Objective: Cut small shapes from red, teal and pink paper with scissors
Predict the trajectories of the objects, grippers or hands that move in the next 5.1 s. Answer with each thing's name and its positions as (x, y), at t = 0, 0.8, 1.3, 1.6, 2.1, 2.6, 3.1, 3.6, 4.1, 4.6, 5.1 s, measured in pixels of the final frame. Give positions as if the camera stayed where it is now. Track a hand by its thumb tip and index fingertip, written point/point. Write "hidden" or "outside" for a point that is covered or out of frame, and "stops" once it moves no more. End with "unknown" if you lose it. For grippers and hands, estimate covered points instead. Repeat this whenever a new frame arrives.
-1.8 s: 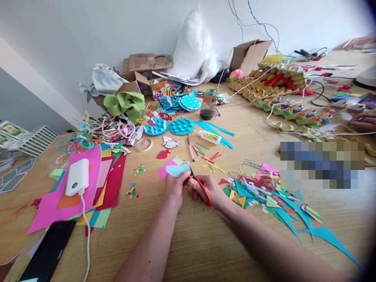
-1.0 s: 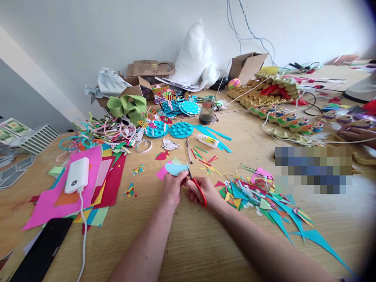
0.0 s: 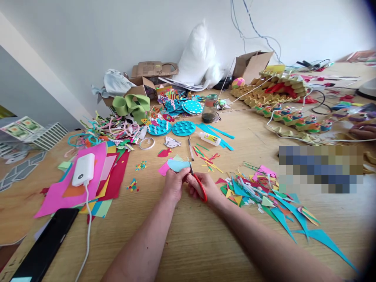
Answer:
small light teal paper piece: (178, 164) (179, 163) (180, 162) (180, 161) (180, 161) (180, 161) (180, 159) stops

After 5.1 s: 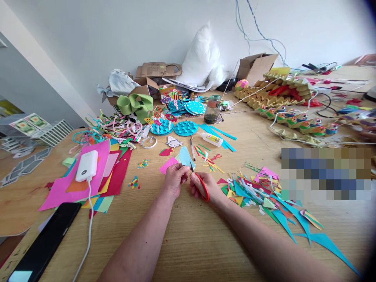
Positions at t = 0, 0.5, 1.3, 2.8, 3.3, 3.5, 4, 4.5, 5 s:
left hand: (191, 167)/(186, 173) (190, 167)/(185, 172) (190, 167)/(185, 172) (189, 167)/(186, 171) (190, 168)/(186, 172) (189, 167)/(186, 172) (189, 168)/(187, 172) (190, 168)/(187, 172) (185, 161)/(182, 165)

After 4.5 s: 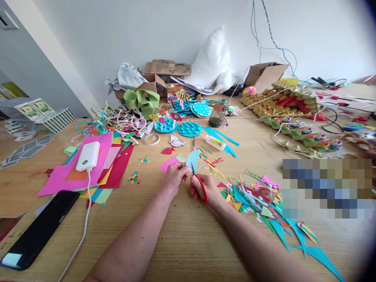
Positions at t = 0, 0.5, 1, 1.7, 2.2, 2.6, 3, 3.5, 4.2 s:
small light teal paper piece: (193, 160) (190, 161) (189, 161) (188, 167) stops
left hand: (191, 169)/(188, 172) (188, 161)/(184, 165) (187, 164)/(181, 165) (192, 169)/(187, 167) (191, 167)/(185, 169) (192, 168)/(186, 170) stops
right hand: (187, 177)/(191, 187) (186, 179)/(192, 190) (197, 171)/(190, 187) (199, 171)/(191, 187) (194, 173)/(191, 188) stops

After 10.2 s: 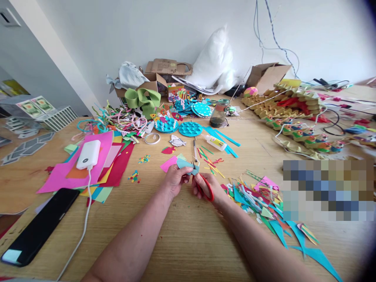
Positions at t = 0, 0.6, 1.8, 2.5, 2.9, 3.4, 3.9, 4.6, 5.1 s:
right hand: (193, 174)/(194, 187) (191, 175)/(194, 187) (192, 175)/(195, 190) (189, 179)/(196, 189) (189, 180)/(196, 190) stops

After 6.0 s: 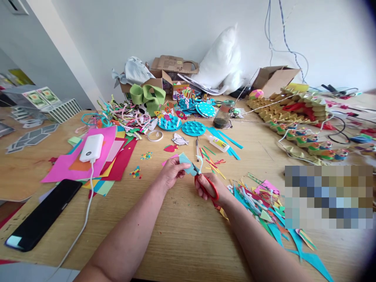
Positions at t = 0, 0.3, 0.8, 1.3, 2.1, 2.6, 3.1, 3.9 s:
small light teal paper piece: (187, 163) (187, 163) (187, 164) (186, 163) (192, 170) stops
left hand: (193, 165)/(188, 165) (192, 165)/(187, 165) (192, 165)/(187, 166) (193, 166)/(187, 165) (194, 168)/(190, 167) (194, 167)/(191, 167) (196, 168)/(193, 168) (196, 169)/(193, 170)

